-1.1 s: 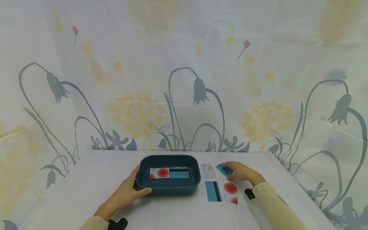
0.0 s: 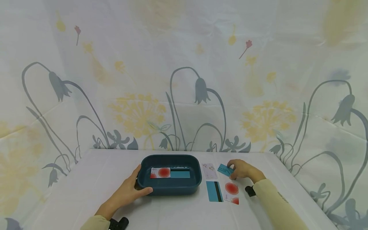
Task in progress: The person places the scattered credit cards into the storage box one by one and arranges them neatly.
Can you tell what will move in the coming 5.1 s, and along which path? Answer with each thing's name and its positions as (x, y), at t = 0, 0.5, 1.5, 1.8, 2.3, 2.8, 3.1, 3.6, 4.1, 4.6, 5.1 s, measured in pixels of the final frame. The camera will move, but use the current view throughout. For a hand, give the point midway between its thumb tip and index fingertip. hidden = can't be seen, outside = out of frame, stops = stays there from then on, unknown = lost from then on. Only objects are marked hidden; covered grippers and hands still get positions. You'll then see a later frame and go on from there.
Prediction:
teal credit card: (226, 170) (226, 170) (227, 171) (227, 171) (227, 170) (225, 169) (224, 167) (217, 162) (209, 157) (201, 155) (185, 159)
right hand: (230, 172) (230, 171) (230, 173) (231, 172) (232, 167) (231, 166) (229, 163) (223, 158) (215, 154) (206, 151) (191, 155)

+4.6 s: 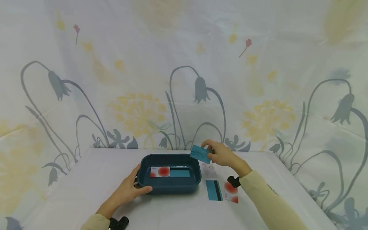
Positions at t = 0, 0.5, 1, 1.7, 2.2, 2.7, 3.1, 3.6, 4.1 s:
teal credit card: (201, 154) (184, 158) (176, 164) (165, 172) (162, 176) (160, 178) (160, 179) stops
right hand: (206, 151) (190, 154) (181, 160) (171, 167) (167, 172) (166, 173) (165, 175) stops

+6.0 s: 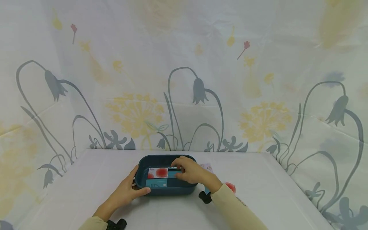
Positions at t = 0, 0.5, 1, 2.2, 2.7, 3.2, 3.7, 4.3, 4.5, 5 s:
right hand: (175, 171) (193, 171) (213, 174) (226, 188) (228, 189) (228, 189) (229, 189) (232, 190) (233, 189) (235, 189)

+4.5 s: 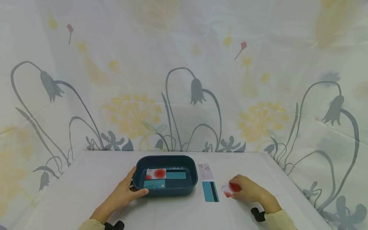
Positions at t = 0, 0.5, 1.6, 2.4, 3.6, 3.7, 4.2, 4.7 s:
red and white credit card: (232, 189) (232, 188) (233, 186) (231, 185) (229, 182) (229, 182) (226, 181) (221, 177)
right hand: (231, 189) (234, 189) (235, 186) (235, 181) (233, 178) (232, 178) (231, 176) (225, 173)

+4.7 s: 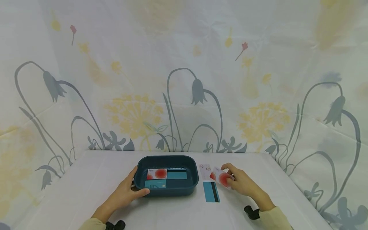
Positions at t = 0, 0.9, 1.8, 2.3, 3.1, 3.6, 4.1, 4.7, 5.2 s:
red and white credit card: (221, 177) (201, 166) (182, 171) (178, 174) (178, 179) (178, 180) (178, 181) stops
right hand: (225, 174) (206, 163) (185, 167) (181, 170) (179, 174) (180, 175) stops

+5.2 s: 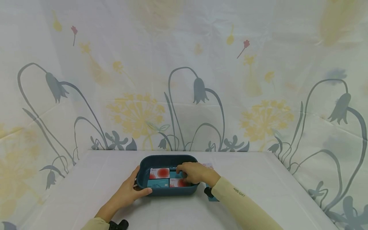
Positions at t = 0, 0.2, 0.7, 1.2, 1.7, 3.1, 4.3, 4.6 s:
right hand: (181, 177) (181, 177) (182, 171) (183, 165) (189, 162) (208, 166) (207, 171) (210, 171)

